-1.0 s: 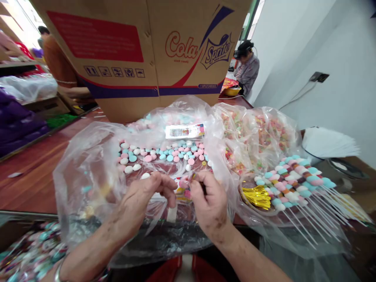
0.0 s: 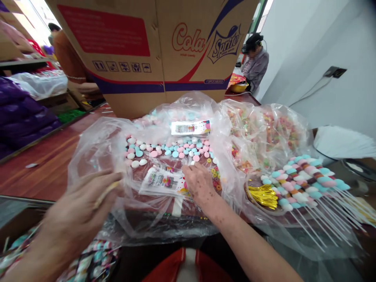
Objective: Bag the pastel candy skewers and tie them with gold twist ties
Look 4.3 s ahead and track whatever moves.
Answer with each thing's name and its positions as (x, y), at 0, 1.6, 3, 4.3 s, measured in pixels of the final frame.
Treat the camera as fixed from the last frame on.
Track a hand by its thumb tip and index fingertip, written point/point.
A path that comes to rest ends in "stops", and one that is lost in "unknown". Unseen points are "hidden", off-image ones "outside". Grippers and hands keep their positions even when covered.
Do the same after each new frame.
pastel candy skewer: hidden (305, 183) (213, 198) (197, 197)
printed clear candy bag: (164, 183) hidden hidden (175, 209)
right hand: (187, 173)/(183, 174) (334, 209)/(328, 206) (250, 196)/(243, 200) (231, 190)/(226, 194)

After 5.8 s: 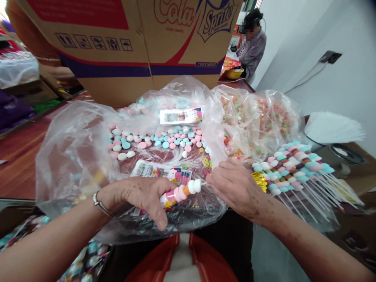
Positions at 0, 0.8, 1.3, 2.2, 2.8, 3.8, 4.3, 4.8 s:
pastel candy skewer: (175, 196) (174, 195) (174, 190) (182, 199) (168, 213) (168, 215) (168, 207) hidden
printed clear candy bag: (154, 205) (153, 206) (158, 196) (177, 201) (168, 213) (166, 218) (167, 209) hidden
left hand: (166, 235)/(173, 215) (176, 223)/(188, 203) (176, 204)/(182, 190) (192, 218)/(194, 197) (200, 174)/(195, 200) (189, 193)/(196, 206) (193, 191)/(188, 203) unknown
right hand: (211, 183)/(211, 189) (207, 189)/(211, 199) (210, 194)/(214, 202) (189, 199)/(195, 205) (201, 177)/(193, 176) (192, 189)/(188, 191) (203, 185)/(195, 179) (202, 196)/(208, 207)

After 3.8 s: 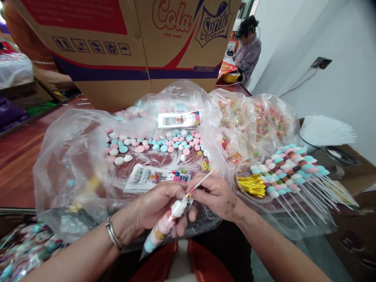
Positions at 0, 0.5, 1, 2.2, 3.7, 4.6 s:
pastel candy skewer: (167, 222) (167, 213) hidden (177, 200) (181, 197) (181, 196)
printed clear candy bag: (164, 225) (166, 216) hidden (176, 201) (181, 198) (180, 198)
left hand: (188, 197)/(195, 211) (193, 196)/(188, 208) unknown
right hand: (191, 194)/(187, 196) (202, 190)/(194, 183) (202, 200)/(208, 212) (264, 174)/(259, 176) (256, 173)/(251, 177) (243, 176)/(237, 169)

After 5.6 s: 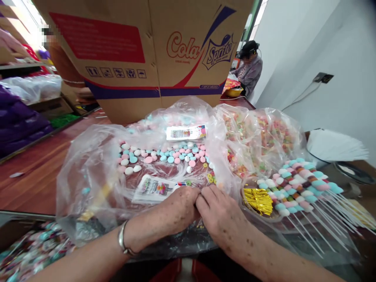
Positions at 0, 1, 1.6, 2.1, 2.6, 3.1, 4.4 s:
printed clear candy bag: (162, 189) (162, 189) (162, 189) (162, 189) (158, 193) (176, 195) (199, 190)
left hand: (197, 211)/(199, 211) (188, 191)/(195, 188) (162, 178)/(169, 191) unknown
right hand: (204, 204)/(196, 206) (196, 170)/(194, 178) (172, 192)/(168, 197) (187, 188)/(186, 187) (186, 185)/(181, 188) (188, 181)/(186, 183) (318, 219)/(312, 223)

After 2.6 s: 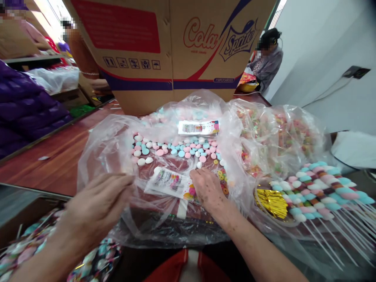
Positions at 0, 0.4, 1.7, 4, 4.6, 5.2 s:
printed clear candy bag: (170, 184) (192, 188) (224, 186) (207, 220) (203, 230) (220, 226)
pastel candy skewer: hidden hidden (297, 195) (215, 204) (209, 214) (213, 220)
right hand: (196, 179)/(191, 182) (200, 176)/(197, 177) (340, 227)/(332, 231) (255, 195)/(250, 200) (246, 205)/(244, 210) (223, 219)/(225, 232)

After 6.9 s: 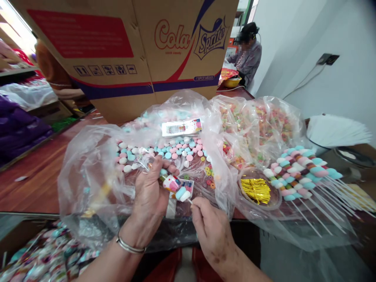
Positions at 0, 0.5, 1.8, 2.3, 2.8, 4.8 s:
printed clear candy bag: (159, 172) (170, 172) (172, 178) (166, 171) (165, 170) hidden
pastel candy skewer: (168, 182) (172, 175) (173, 179) (166, 171) (166, 171) (187, 190)
left hand: (166, 156)/(163, 162) (164, 160)/(170, 164) (169, 159)/(172, 164) (180, 162)/(175, 168) (189, 172)/(184, 181) (187, 196)/(190, 198)
right hand: (197, 207)/(190, 209) (192, 192)/(189, 203) (193, 194)/(190, 202) (195, 198)/(191, 208) (185, 187)/(181, 186) (235, 180)/(234, 183)

